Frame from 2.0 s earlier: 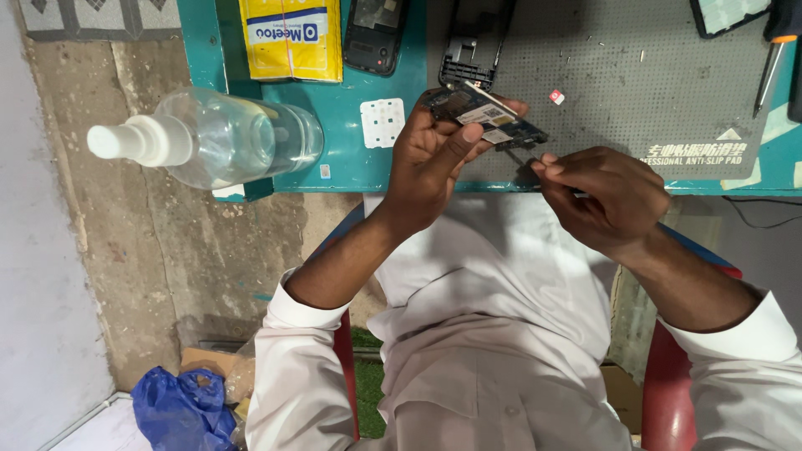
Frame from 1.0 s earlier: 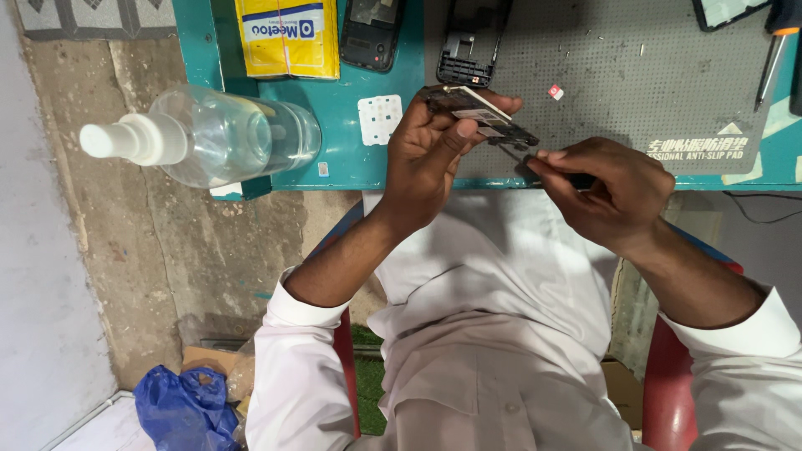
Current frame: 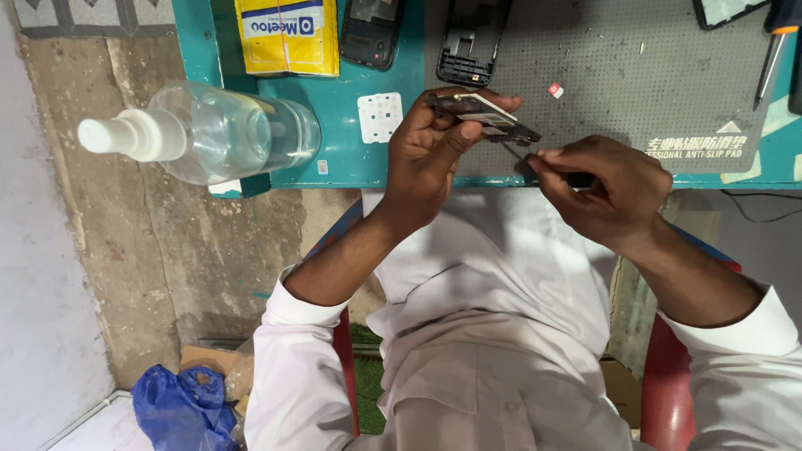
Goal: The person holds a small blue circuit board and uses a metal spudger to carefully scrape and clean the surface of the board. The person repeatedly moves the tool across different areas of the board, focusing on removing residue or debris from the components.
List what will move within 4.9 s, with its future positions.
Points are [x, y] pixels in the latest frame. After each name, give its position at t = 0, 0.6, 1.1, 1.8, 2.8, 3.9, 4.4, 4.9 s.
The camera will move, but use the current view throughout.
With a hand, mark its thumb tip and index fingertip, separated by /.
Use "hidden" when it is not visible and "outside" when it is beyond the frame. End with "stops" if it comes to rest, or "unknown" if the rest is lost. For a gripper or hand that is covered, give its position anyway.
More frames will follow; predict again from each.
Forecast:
small blue circuit board: [484, 118] [482, 107] [476, 97] [477, 102] [486, 112] [489, 111] [489, 104] [493, 105]
thin metal spudger tool: [524, 159] [525, 160] [539, 149] [553, 139] [552, 147] [559, 147] stops
left hand: [471, 127]/[477, 107] [469, 123]/[474, 103] [463, 114]/[463, 84] [465, 119]/[465, 84] [473, 128]/[468, 92] [474, 125]/[472, 85] [479, 128]/[475, 84] [484, 128]/[479, 86]
right hand: [534, 160]/[556, 149] [537, 159]/[561, 144] [545, 152]/[576, 126] [555, 153]/[577, 120] [558, 158]/[577, 130] [563, 159]/[585, 129] [566, 157]/[589, 126] [569, 155]/[595, 124]

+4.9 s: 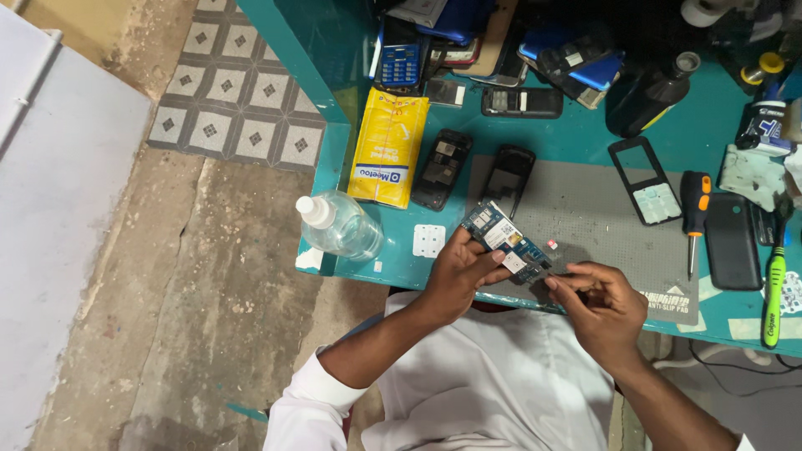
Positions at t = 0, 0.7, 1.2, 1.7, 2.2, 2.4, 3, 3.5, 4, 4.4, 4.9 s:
left hand: [500, 253]/[497, 228] [500, 252]/[496, 228] [497, 250]/[497, 224] [497, 251]/[498, 228] [496, 250]/[498, 228] [495, 248]/[499, 230] [496, 250]/[504, 234] [495, 253]/[505, 241] [488, 244]/[496, 229] stops

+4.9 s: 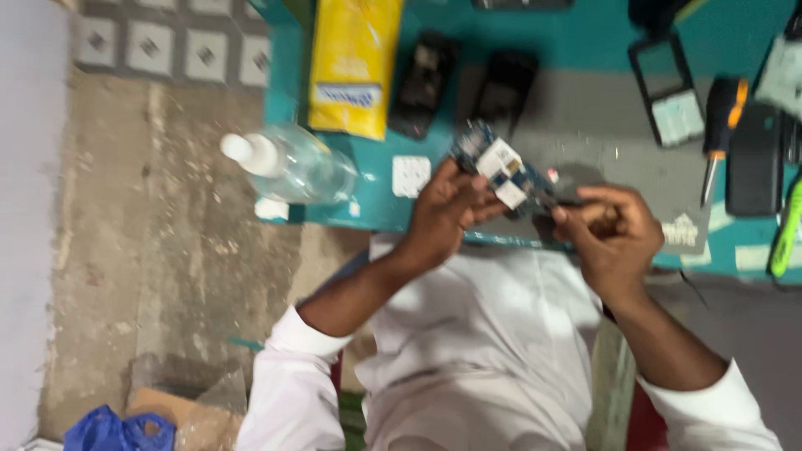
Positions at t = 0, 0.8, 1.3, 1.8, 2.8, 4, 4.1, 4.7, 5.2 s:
small blue circuit board: [499, 167] [509, 181] [509, 179] [501, 167] [502, 174] [510, 176] [509, 176] [504, 194] [506, 197]
thin metal spudger tool: [550, 203] [551, 211] [557, 206] [551, 208] [554, 213] [557, 228] [560, 228] [559, 239] [558, 238]
left hand: [483, 181]/[487, 157] [487, 190]/[495, 172] [490, 190]/[497, 170] [481, 182]/[488, 161] [486, 186]/[493, 160] [488, 187]/[496, 159] [489, 189]/[497, 161] [493, 208]/[496, 175] [494, 209]/[496, 177]
right hand: [563, 212]/[585, 192] [562, 224]/[580, 198] [568, 215]/[592, 191] [560, 216]/[586, 192] [570, 212]/[597, 197] [570, 232]/[597, 218] [571, 234]/[597, 220] [570, 246]/[594, 227] [569, 248]/[593, 227]

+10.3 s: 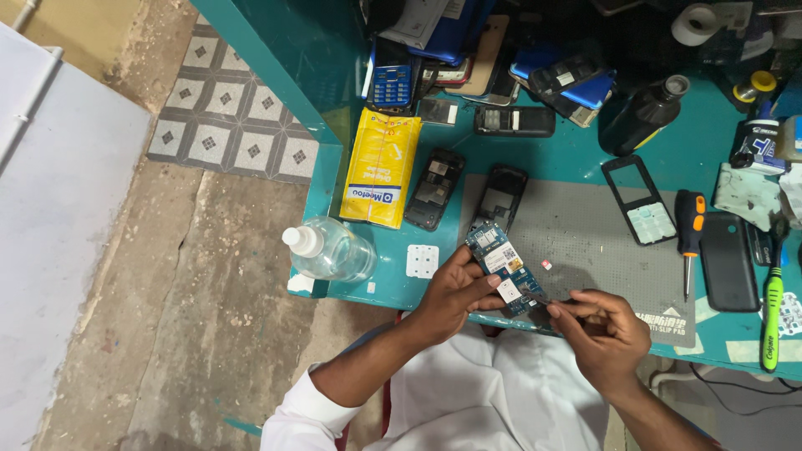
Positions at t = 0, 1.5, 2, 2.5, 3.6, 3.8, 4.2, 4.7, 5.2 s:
right hand: [558, 311]/[578, 292] [558, 311]/[577, 291] [557, 311]/[577, 292] [558, 310]/[577, 291] [559, 309]/[579, 290] [558, 309]/[579, 289] [558, 309]/[578, 290] [561, 313]/[582, 293] [571, 316]/[595, 300]

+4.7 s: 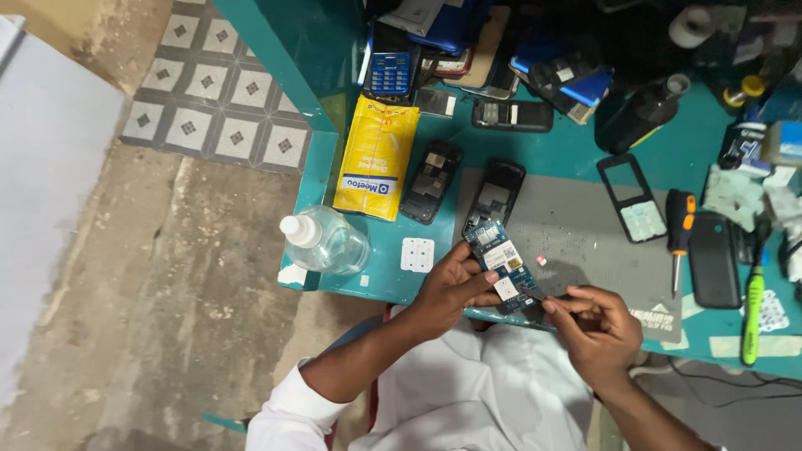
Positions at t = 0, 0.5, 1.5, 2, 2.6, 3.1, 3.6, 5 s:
small blue circuit board: [503, 264] [509, 270] [506, 268] [504, 259] [501, 248] [495, 242] stops
thin metal spudger tool: [545, 298] [553, 304] [546, 302] [545, 295] [537, 296] [518, 301] [509, 301] [510, 300]
left hand: [493, 275]/[498, 245] [498, 281]/[508, 251] [496, 280]/[500, 252] [495, 272]/[498, 248] [490, 261]/[492, 238] [488, 255]/[483, 228] stops
right hand: [553, 307]/[574, 288] [563, 310]/[587, 294] [556, 310]/[577, 292] [552, 304]/[575, 288] [541, 301]/[565, 293] [523, 305]/[542, 315] [516, 313]/[527, 323] [513, 317]/[520, 319]

